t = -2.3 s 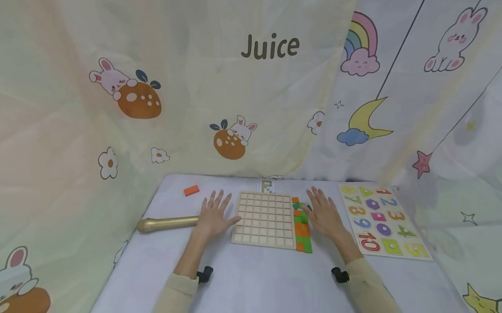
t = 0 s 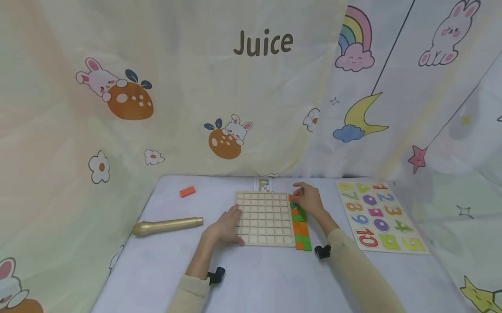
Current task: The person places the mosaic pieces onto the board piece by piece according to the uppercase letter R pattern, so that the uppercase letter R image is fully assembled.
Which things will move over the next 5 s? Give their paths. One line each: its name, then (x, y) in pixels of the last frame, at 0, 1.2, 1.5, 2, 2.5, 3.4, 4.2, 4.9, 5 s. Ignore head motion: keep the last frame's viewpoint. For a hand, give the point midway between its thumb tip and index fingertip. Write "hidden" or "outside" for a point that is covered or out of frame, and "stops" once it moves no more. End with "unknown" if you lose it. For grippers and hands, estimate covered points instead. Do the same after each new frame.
orange square tile: (292, 198) (266, 198) (261, 199) (255, 201) stops
right hand: (294, 192) (269, 192) (264, 192) (259, 195) (257, 197) (276, 190) (299, 194) (304, 203) (304, 204)

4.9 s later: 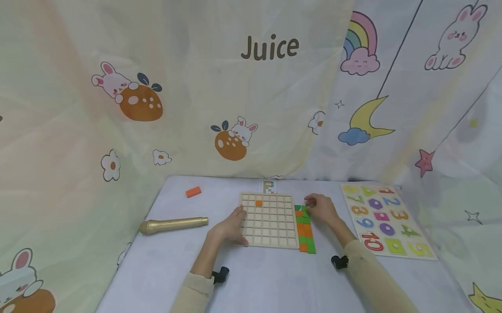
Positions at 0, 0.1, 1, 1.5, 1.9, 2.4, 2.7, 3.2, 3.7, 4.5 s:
light green square tile: (304, 209) (304, 208) (297, 200) (284, 198) (277, 199) (269, 202) stops
right hand: (309, 205) (309, 206) (300, 196) (288, 193) (280, 195) (272, 196) (269, 199) (271, 198) (283, 193) (300, 201)

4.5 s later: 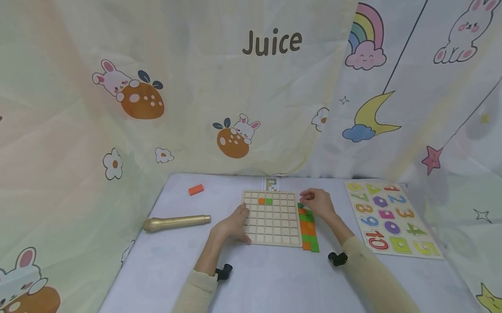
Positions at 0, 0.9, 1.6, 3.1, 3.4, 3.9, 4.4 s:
orange square tile: (302, 211) (301, 212) (299, 209) (276, 202) stops
right hand: (303, 199) (304, 210) (301, 204) (279, 197) (278, 198) (284, 197) (300, 198)

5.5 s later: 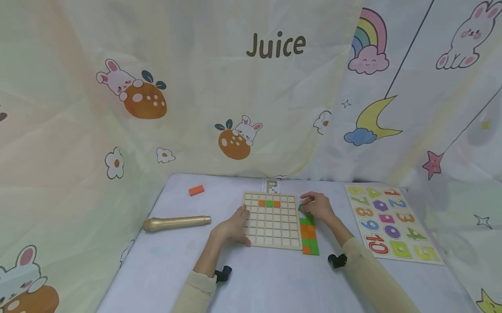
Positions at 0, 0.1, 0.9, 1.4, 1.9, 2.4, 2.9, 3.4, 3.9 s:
dark green quarter-circle tile: (301, 208) (301, 208) (290, 205) (285, 203) stops
right hand: (304, 203) (303, 202) (292, 197) (287, 197) (284, 201) (287, 201) (296, 201) (310, 208) (313, 214)

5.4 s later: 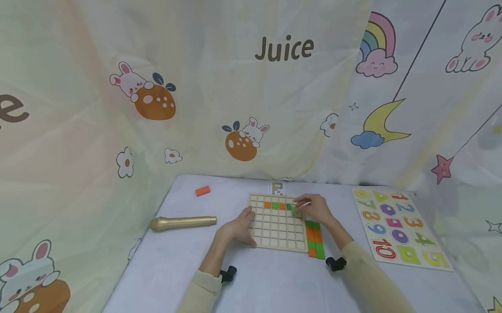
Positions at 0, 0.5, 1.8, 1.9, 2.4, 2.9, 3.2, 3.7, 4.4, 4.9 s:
light green square tile: (295, 210) (287, 210) (268, 211) stops
right hand: (297, 207) (290, 206) (270, 208) (269, 208) (272, 208) (287, 206) (297, 210) (308, 222) (313, 229) (310, 225)

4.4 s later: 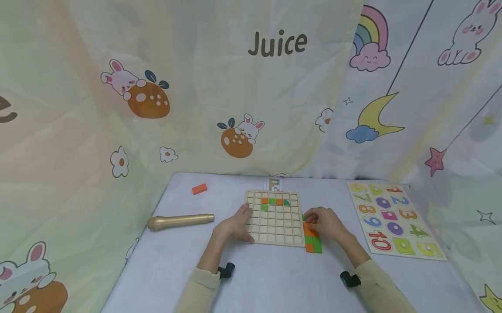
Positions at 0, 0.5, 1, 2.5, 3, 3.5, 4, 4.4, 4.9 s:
orange square tile: (307, 226) (305, 224) (294, 218) (270, 215) (264, 214) stops
right hand: (309, 224) (307, 221) (295, 214) (272, 210) (266, 211) (268, 212) (284, 207) (299, 208) (310, 216)

